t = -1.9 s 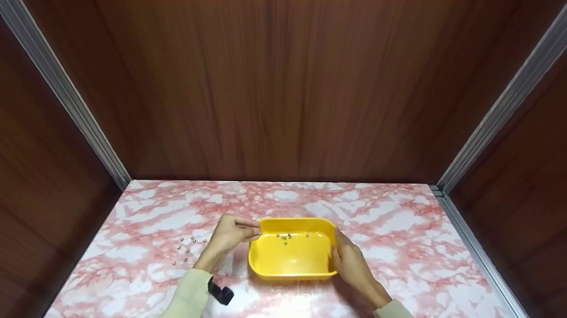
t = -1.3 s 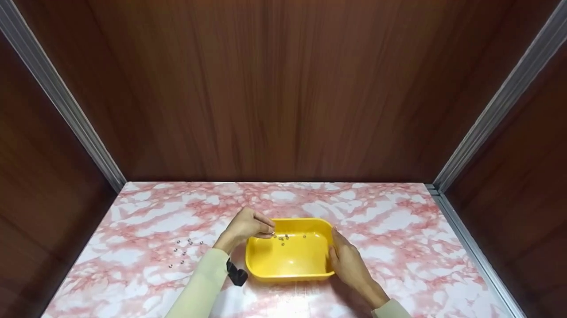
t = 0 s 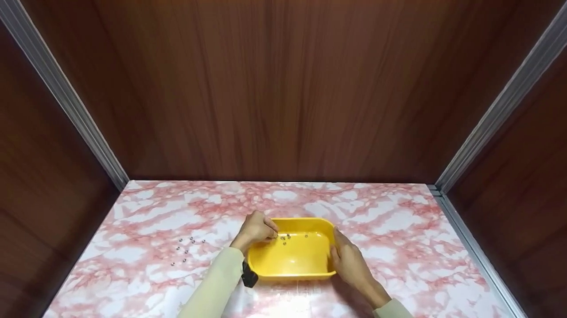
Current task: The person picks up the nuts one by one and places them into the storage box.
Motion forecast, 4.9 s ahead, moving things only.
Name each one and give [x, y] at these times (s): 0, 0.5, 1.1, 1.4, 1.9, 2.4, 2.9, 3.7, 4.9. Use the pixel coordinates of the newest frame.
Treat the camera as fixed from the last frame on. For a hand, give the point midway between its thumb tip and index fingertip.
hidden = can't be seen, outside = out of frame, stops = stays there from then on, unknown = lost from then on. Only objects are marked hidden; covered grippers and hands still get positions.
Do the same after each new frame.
small metal nut: [204, 241] [204, 241] hidden hidden hidden hidden hidden hidden [222, 245]
left hand: [282, 230] [271, 225] [241, 231] [226, 233] [208, 241] [209, 240] [208, 248] [208, 249] [228, 243]

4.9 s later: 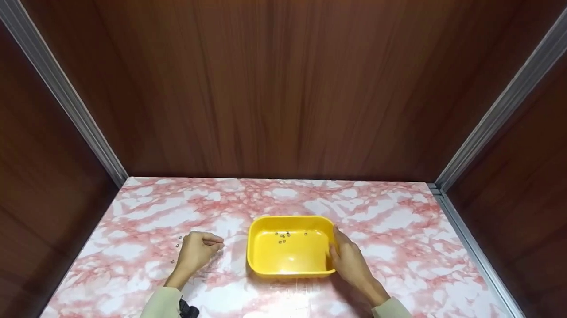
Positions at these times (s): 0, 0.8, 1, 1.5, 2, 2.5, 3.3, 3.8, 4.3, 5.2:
small metal nut: [221, 243] [248, 234] [255, 235] [270, 232] [277, 230] [280, 233] [285, 237] stops
left hand: [228, 241] [252, 228] [257, 228] [274, 226] [283, 225] [281, 227] [273, 215] [247, 210] [214, 222] [190, 260]

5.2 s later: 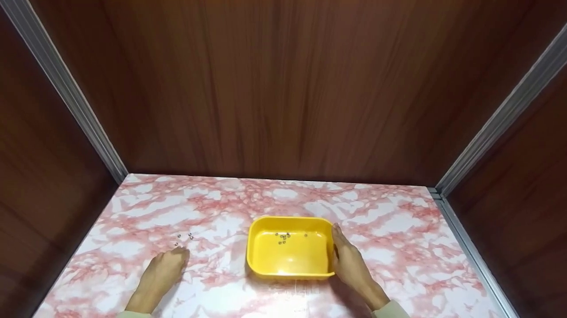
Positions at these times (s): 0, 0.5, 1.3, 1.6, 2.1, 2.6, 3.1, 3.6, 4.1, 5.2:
small metal nut: hidden hidden hidden hidden hidden [228, 242] [242, 237] [261, 233] [276, 230] hidden
left hand: [189, 259] [188, 266] [189, 265] [194, 262] [212, 252] [233, 241] [246, 235] [265, 229] [279, 225] [300, 228]

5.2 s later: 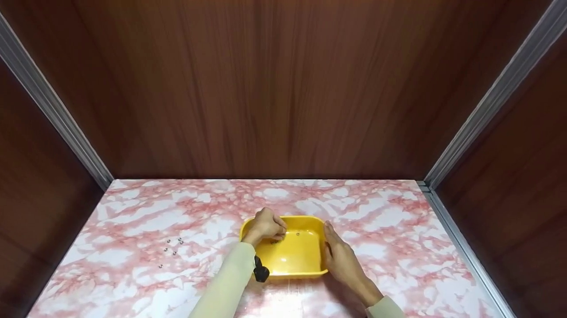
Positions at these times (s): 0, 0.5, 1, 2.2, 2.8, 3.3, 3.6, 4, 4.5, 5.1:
left hand: [291, 227] [289, 227] [285, 219] [189, 242] [169, 262] [167, 273] stops

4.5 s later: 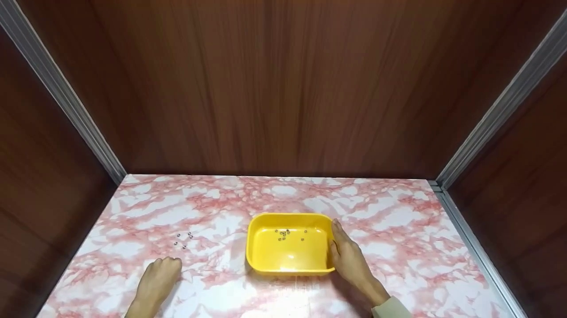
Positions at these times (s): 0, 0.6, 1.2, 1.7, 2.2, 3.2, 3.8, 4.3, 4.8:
small metal nut: hidden hidden hidden hidden hidden [273, 232] [293, 229] [295, 229] [299, 230]
left hand: [179, 268] [180, 266] [184, 271] [191, 261] [220, 243] [274, 228] [294, 223] [298, 222] [303, 226]

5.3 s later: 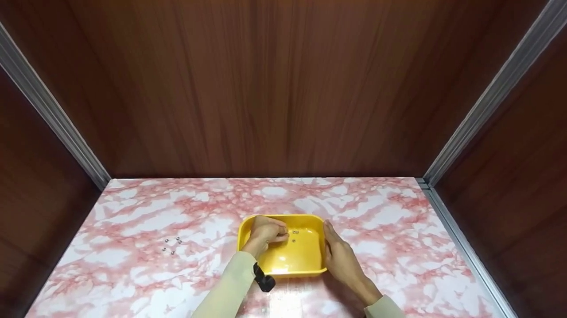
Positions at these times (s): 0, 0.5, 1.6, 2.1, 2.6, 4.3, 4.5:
left hand: [292, 225] [282, 216] [191, 251] [173, 258] [192, 267] [188, 254] [193, 249]

